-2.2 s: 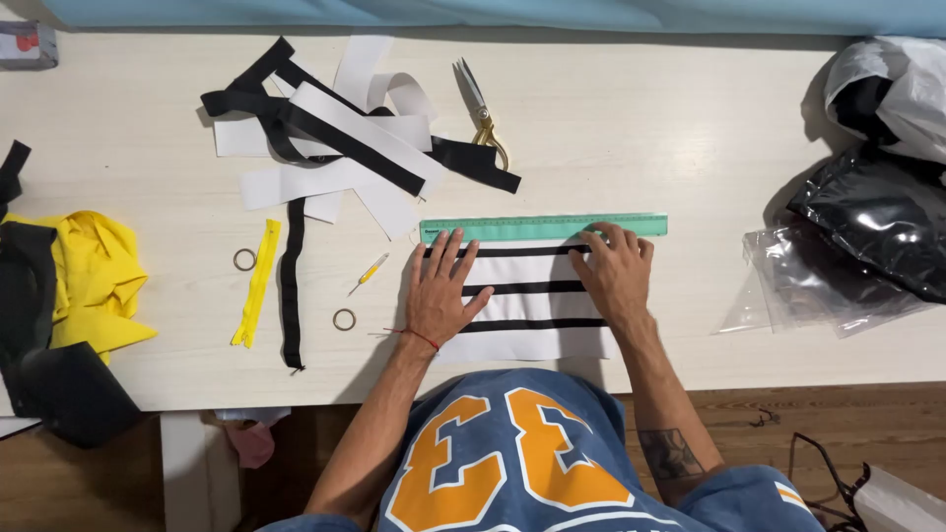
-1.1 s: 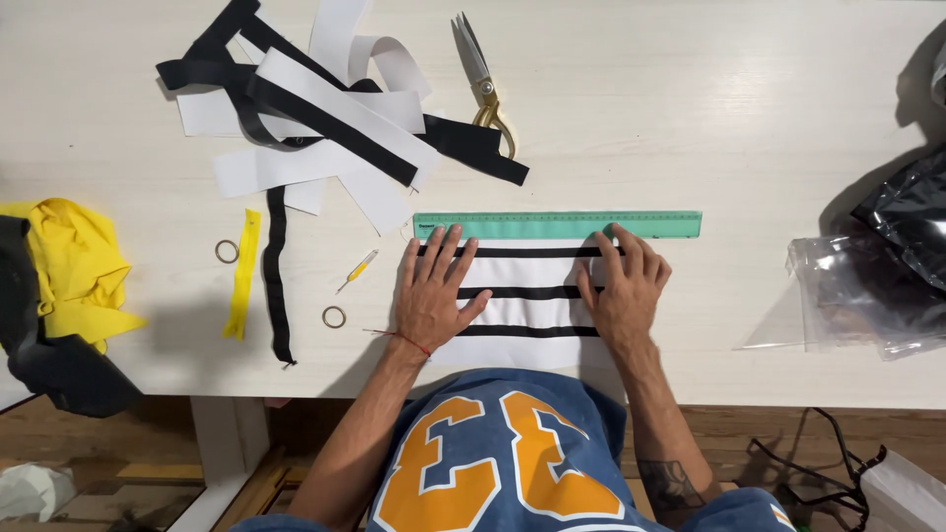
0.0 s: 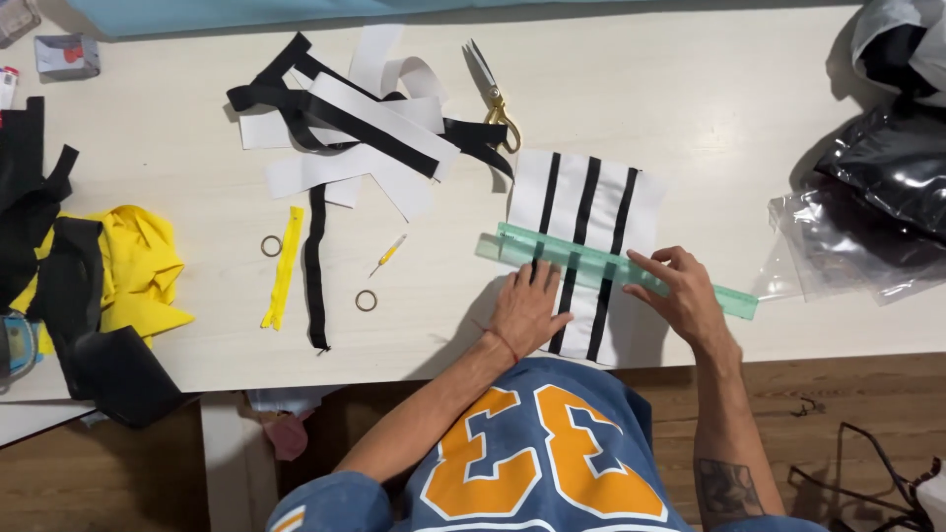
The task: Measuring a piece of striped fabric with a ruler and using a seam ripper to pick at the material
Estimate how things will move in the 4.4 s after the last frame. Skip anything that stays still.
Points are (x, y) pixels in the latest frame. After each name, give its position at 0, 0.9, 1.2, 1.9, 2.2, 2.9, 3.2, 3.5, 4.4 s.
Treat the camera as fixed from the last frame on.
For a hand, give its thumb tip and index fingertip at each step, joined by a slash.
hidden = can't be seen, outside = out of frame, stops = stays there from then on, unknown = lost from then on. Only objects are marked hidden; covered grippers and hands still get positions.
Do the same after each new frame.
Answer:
green plastic ruler: (621, 272) (624, 267) (621, 266) (622, 265) (624, 264) (626, 266) (627, 265) (622, 270) (711, 191)
left hand: (573, 317)/(558, 266) (573, 308)/(572, 254) (572, 307)/(571, 256) (574, 309)/(572, 260) (574, 306)/(574, 258) (574, 306)/(573, 260) (574, 307)/(573, 260) (573, 311)/(575, 268) (521, 307)/(486, 265)
right hand: (629, 285)/(627, 253) (629, 285)/(657, 258) (633, 294)/(645, 277) (633, 294)/(644, 277) (634, 293)/(645, 277) (634, 292)/(645, 278) (635, 292)/(645, 277) (648, 295)/(658, 260) (699, 222)/(733, 195)

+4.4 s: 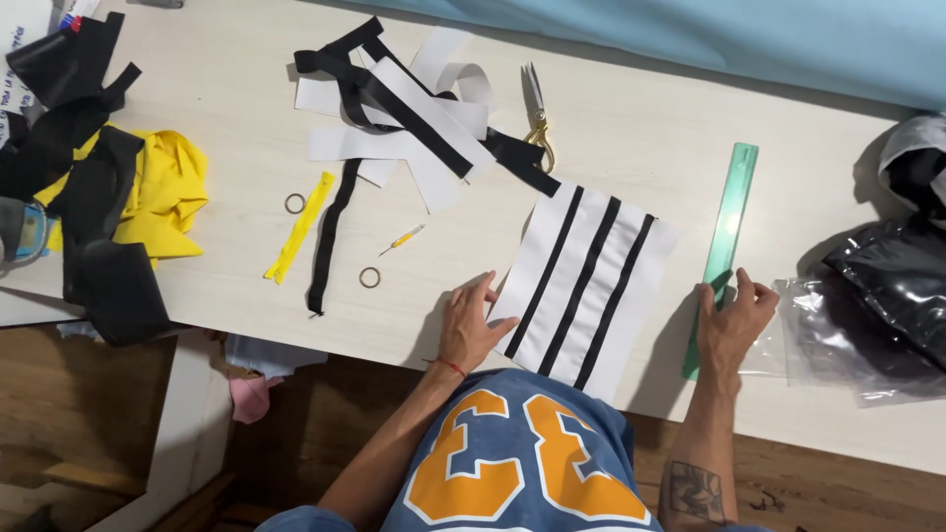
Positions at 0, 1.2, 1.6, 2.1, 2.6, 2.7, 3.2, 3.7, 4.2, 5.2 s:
green plastic ruler: (721, 259) (692, 259) stops
white fabric panel with three black stripes: (581, 287) (499, 227) (323, 170) (229, 91) (154, 42) (130, 34) (293, 175) (555, 258) (565, 251) (545, 273)
yellow seam ripper: (402, 239) (402, 239) (402, 239) (402, 239) (389, 238) (386, 237) (500, 210) (591, 236) (653, 254) hidden
left hand: (516, 322)/(494, 275) (379, 256)/(379, 233) (225, 160)/(220, 146) (156, 70)/(146, 48) (65, 13)/outside outside (281, 112)/(296, 127) (537, 142)/(545, 97) (527, 251)/(542, 221) (525, 176)/(553, 164)
right hand: (703, 285)/(741, 268) (583, 215)/(584, 188) (384, 212)/(404, 164) (333, 189)/(339, 171) (391, 250)/(395, 240) (388, 241)/(391, 230) (476, 234)/(494, 196) (624, 256)/(622, 247) (626, 246)/(638, 246) (554, 278)/(558, 268)

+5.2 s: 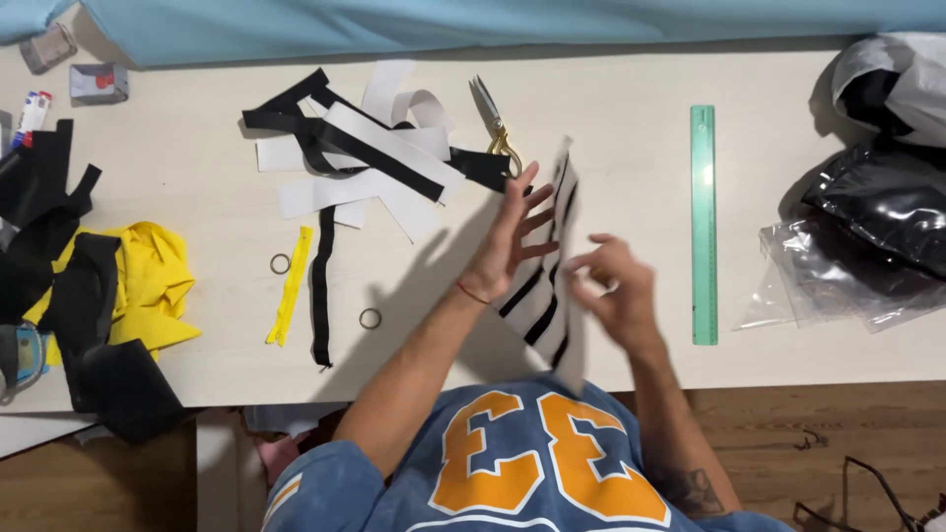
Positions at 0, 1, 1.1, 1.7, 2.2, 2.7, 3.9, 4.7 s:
white fabric panel with three black stripes: (553, 273) (522, 256) (521, 278) (518, 343) (516, 404) (527, 371) (512, 310) (513, 383)
yellow seam ripper: hidden (626, 207) (623, 225) (669, 285) (551, 268) (575, 403) (551, 378) (579, 300)
left hand: (512, 185)/(535, 165) (477, 257)/(492, 227) (509, 272)/(487, 240) (493, 287)/(493, 270) (538, 366)/(539, 350) (517, 368)/(523, 369) (529, 356)/(536, 350) (504, 342)/(487, 341)
right hand: (564, 277)/(565, 267) (584, 207)/(606, 219) (584, 229)/(601, 237) (615, 297)/(644, 301) (508, 283)/(527, 280) (575, 405)/(589, 410) (549, 378)/(564, 368) (534, 361)/(581, 334)

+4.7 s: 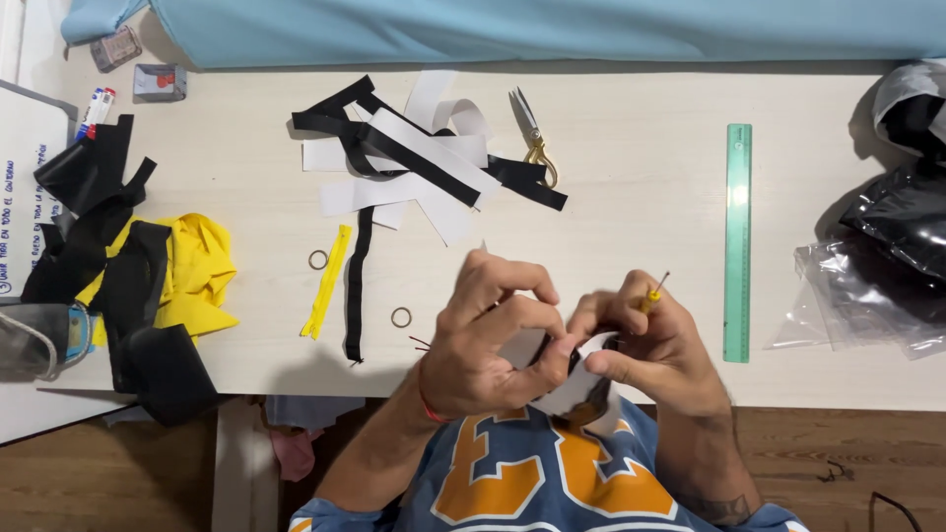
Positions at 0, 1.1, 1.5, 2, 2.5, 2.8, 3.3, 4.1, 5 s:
white fabric panel with three black stripes: (573, 377) (589, 355) (580, 350) (582, 364) (579, 307) (584, 299) (592, 293) (586, 290) (575, 294)
yellow seam ripper: (652, 296) (672, 248) (654, 234) (622, 227) (599, 343) (603, 360) (607, 361) (595, 348) (648, 331)
left hand: (569, 335)/(553, 333) (569, 324)/(566, 330) (586, 332)/(560, 322) (573, 333)/(568, 338) (544, 313)/(545, 318) (550, 324)/(552, 320) (559, 330)/(562, 328) (566, 325)/(568, 326) (547, 310)/(548, 311)
right hand: (592, 357)/(639, 334) (585, 317)/(646, 287) (573, 301)/(639, 271) (565, 311)/(619, 263) (596, 359)/(586, 338) (597, 357)/(613, 372) (596, 360)/(615, 378) (605, 359)/(602, 373) (649, 347)/(624, 335)

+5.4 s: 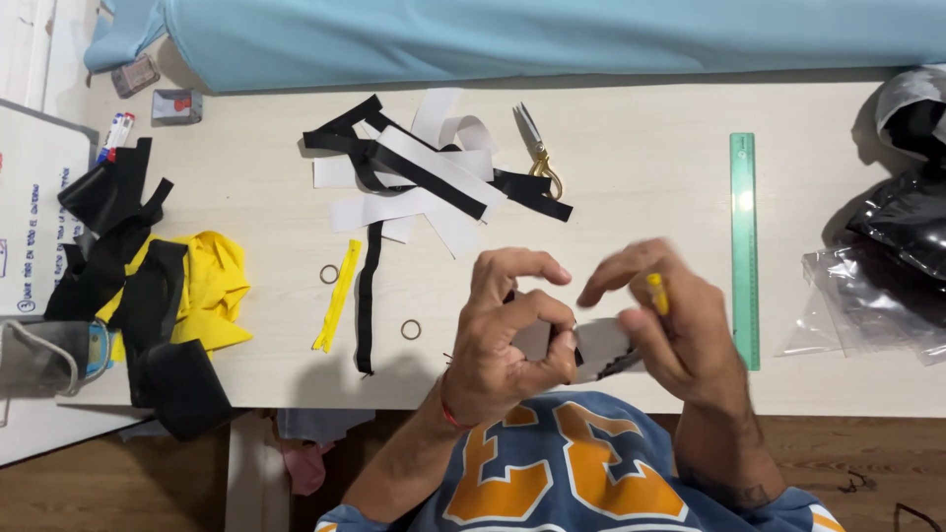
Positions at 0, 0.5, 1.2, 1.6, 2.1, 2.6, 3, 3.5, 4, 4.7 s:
white fabric panel with three black stripes: (591, 349) (578, 383) (586, 321) (586, 304) (586, 303) (567, 290) (516, 268) (523, 277) (556, 277) (550, 302)
yellow seam ripper: (656, 291) (649, 266) (599, 364) (605, 358) (598, 348) (647, 352) (613, 255) (579, 285) (614, 260) (685, 349)
left hand: (568, 334)/(569, 331) (574, 336)/(569, 340) (552, 323)/(551, 328) (560, 328)/(560, 332) (570, 336)/(569, 342) (541, 299)/(542, 301) (502, 274)/(479, 257) (459, 249)/(440, 212) (508, 268)/(501, 285) (606, 347)/(627, 358)
right hand: (623, 309)/(603, 290) (578, 325)/(642, 305) (596, 362)/(612, 374) (603, 358)/(615, 377) (613, 353)/(602, 378) (556, 358)/(624, 361) (572, 276)/(597, 286) (561, 328)/(579, 301) (609, 286)/(613, 268) (605, 350)/(642, 333)

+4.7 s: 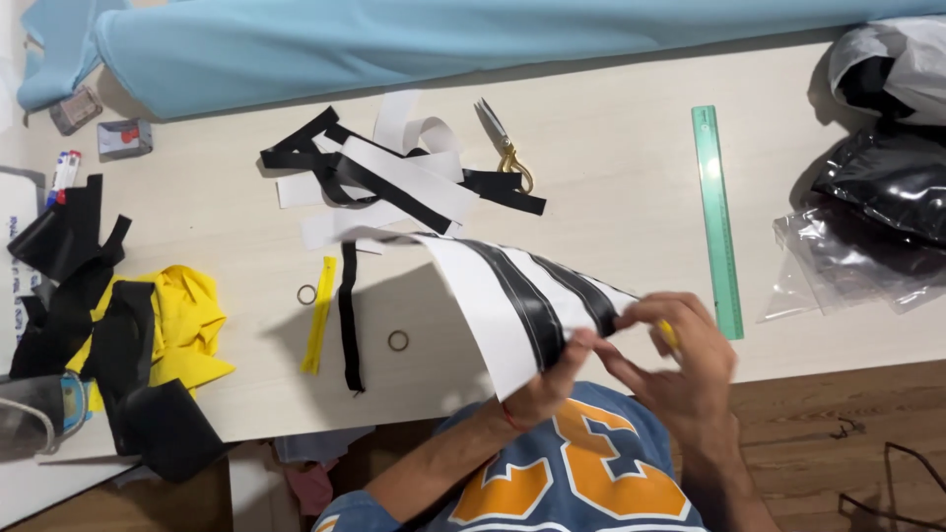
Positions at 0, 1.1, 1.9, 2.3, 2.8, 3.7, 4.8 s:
white fabric panel with three black stripes: (529, 299) (525, 284) (530, 290) (552, 292) (546, 295) (582, 358) (505, 437)
yellow seam ripper: (667, 332) (662, 279) (681, 284) (640, 375) (672, 372) (722, 308) (656, 423)
left hand: (589, 338)/(611, 346) (597, 317)/(582, 298) (595, 328)/(590, 300) (609, 342)/(578, 292) (614, 337)/(604, 304) (576, 403)/(572, 330) (562, 419)/(569, 382)
right hand: (588, 341)/(623, 321) (595, 332)/(647, 315) (611, 331)/(654, 321) (639, 378)/(647, 404) (671, 380)/(652, 392) (628, 321)/(681, 329) (664, 435)/(671, 397)

